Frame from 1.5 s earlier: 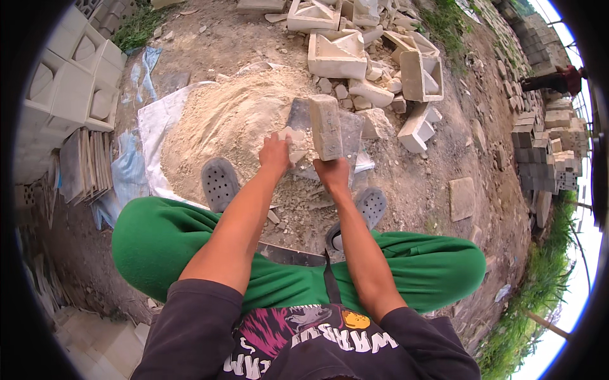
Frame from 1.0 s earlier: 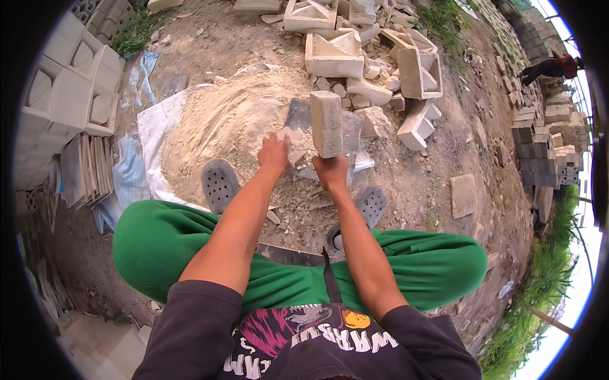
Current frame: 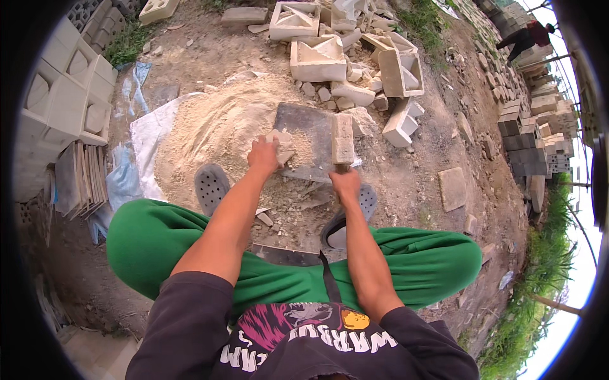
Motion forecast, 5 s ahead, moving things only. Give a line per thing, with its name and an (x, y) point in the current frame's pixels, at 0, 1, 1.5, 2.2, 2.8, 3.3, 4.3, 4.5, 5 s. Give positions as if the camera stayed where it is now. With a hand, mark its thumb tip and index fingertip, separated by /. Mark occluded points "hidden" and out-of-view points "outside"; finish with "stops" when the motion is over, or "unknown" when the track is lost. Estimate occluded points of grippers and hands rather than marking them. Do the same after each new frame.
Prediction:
wooden block mallet: (343, 140) (333, 145) (335, 149) (326, 136) (311, 130) (307, 129) (323, 128) (322, 121) (320, 128)
broken cream concrete chunk: (280, 145) (248, 153) stops
left hand: (280, 168)/(276, 138) (286, 167)/(288, 164) (296, 145)/(301, 138) (283, 141)/(285, 133) (286, 155)/(284, 150) (287, 165)/(285, 156) (297, 145)/(298, 144) (278, 144)/(278, 138) (281, 147)/(281, 146)
right hand: (332, 172)/(340, 170) (321, 179)/(328, 183) (321, 181)/(328, 185) (319, 171)/(326, 170) (305, 167)/(313, 164) (307, 168)/(313, 167) (319, 167)/(325, 167) (314, 161)/(320, 162) (313, 165)/(320, 162)

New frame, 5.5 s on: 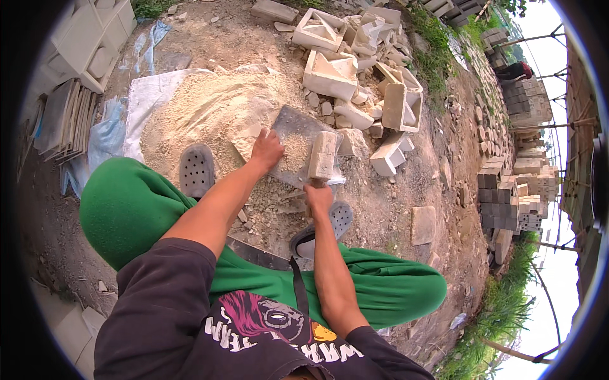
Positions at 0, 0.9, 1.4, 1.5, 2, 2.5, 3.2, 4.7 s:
wooden block mallet: (323, 156) (303, 150) (296, 153) (298, 148) (302, 151) (320, 161) (308, 150) (293, 148)
left hand: (280, 152)/(277, 152) (274, 146)/(276, 134) (271, 152)/(273, 134) (271, 151)/(273, 133) (270, 151)/(272, 133) (279, 174)/(281, 170) (282, 178)/(288, 156) (265, 155)/(262, 129)
right hand: (306, 186)/(313, 186) (292, 180)/(298, 179) (291, 181)/(298, 183) (294, 183)/(301, 186) (291, 188)/(299, 189) (301, 188)/(308, 192) (297, 180)/(308, 181) (287, 181)/(295, 182)

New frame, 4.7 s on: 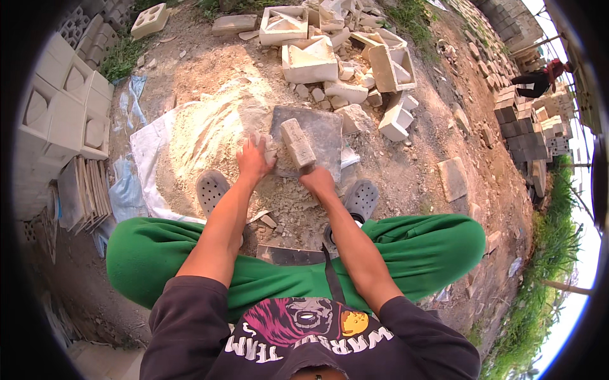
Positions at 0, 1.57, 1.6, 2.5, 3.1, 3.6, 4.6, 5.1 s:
wooden block mallet: (298, 143) (320, 130) (319, 127) (305, 140) (307, 143) (328, 112) (305, 144) (315, 141)
left hand: (273, 160)/(262, 136) (272, 145)/(271, 135) (270, 146)/(270, 136) (276, 159)/(276, 157) (283, 162)/(279, 153) (281, 153)/(282, 154) (269, 157)/(256, 136) (264, 166)/(247, 137)
right hand: (302, 177)/(311, 175) (312, 165)/(322, 166) (312, 164)/(322, 163) (308, 176)/(315, 175) (308, 177)/(317, 175) (322, 152)/(328, 152) (307, 175)/(315, 174) (312, 175)/(321, 175)

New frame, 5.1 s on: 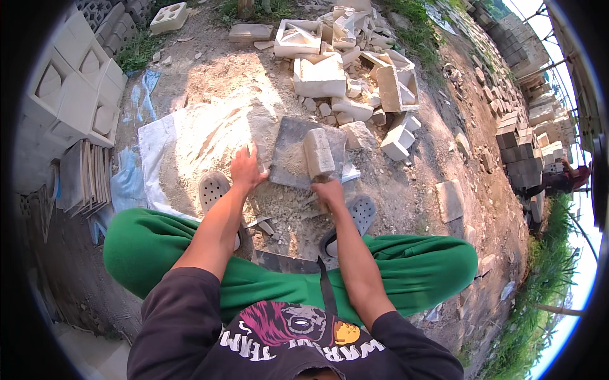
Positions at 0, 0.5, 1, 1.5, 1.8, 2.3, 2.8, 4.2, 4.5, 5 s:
wooden block mallet: (319, 153) (329, 153) (329, 155) (325, 149) (330, 133) (331, 132) (335, 132) (331, 130) (318, 145) (319, 149)
broken cream concrete chunk: (249, 160) (268, 157) (295, 157) stops
left hand: (267, 172)/(254, 143) (271, 173)/(260, 142) (289, 172)/(294, 140) (288, 174)/(286, 146) (288, 180)/(288, 151) stops
right hand: (313, 186)/(322, 187) (317, 185)/(324, 187) (318, 185)/(326, 185) (318, 183)/(325, 185) (315, 167)/(320, 165) (315, 165)/(320, 162) (318, 162)/(324, 159) (318, 165)/(324, 161) (316, 177)/(320, 176) (313, 181)/(318, 181)

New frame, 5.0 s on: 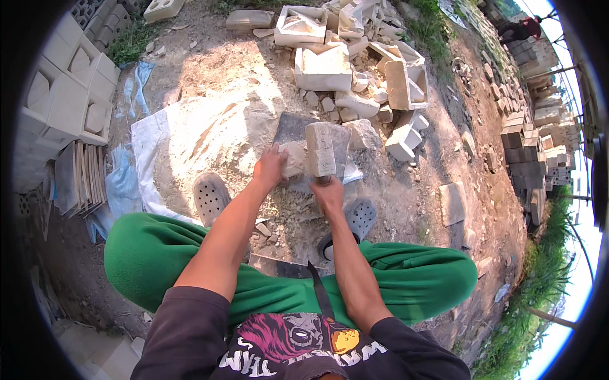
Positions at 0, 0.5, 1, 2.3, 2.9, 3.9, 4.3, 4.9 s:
wooden block mallet: (321, 149) (318, 148) (332, 153) (330, 153) (331, 138) (324, 137) (316, 141) (319, 136)
broken cream concrete chunk: (293, 159) (290, 158) (283, 157) (275, 152) (275, 148) stops
left hand: (283, 182)/(285, 150) (280, 179)/(285, 147) (274, 178)/(262, 170) (298, 169)/(293, 156) (291, 160)/(293, 163) stops

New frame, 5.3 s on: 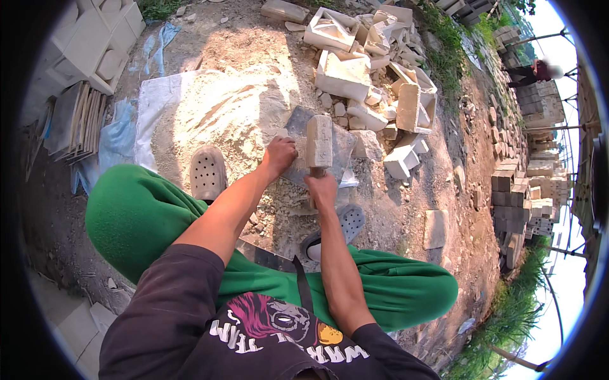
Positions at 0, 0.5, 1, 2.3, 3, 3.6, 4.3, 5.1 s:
wooden block mallet: (319, 142) (323, 144) (318, 150) (338, 132) (331, 139) (317, 149) (316, 140) (315, 148)
left hand: (292, 154)/(290, 156) (292, 153)/(291, 156) (292, 157)/(291, 158) (298, 154)/(299, 154) (298, 153)/(300, 152) (296, 151)/(296, 148) (284, 164)/(283, 134) (286, 160)/(285, 134)
right hand: (308, 176)/(314, 177) (309, 176)/(315, 177) (306, 182)/(312, 181) (316, 165)/(322, 168) (311, 169)/(318, 171) (307, 177)/(314, 177) stops

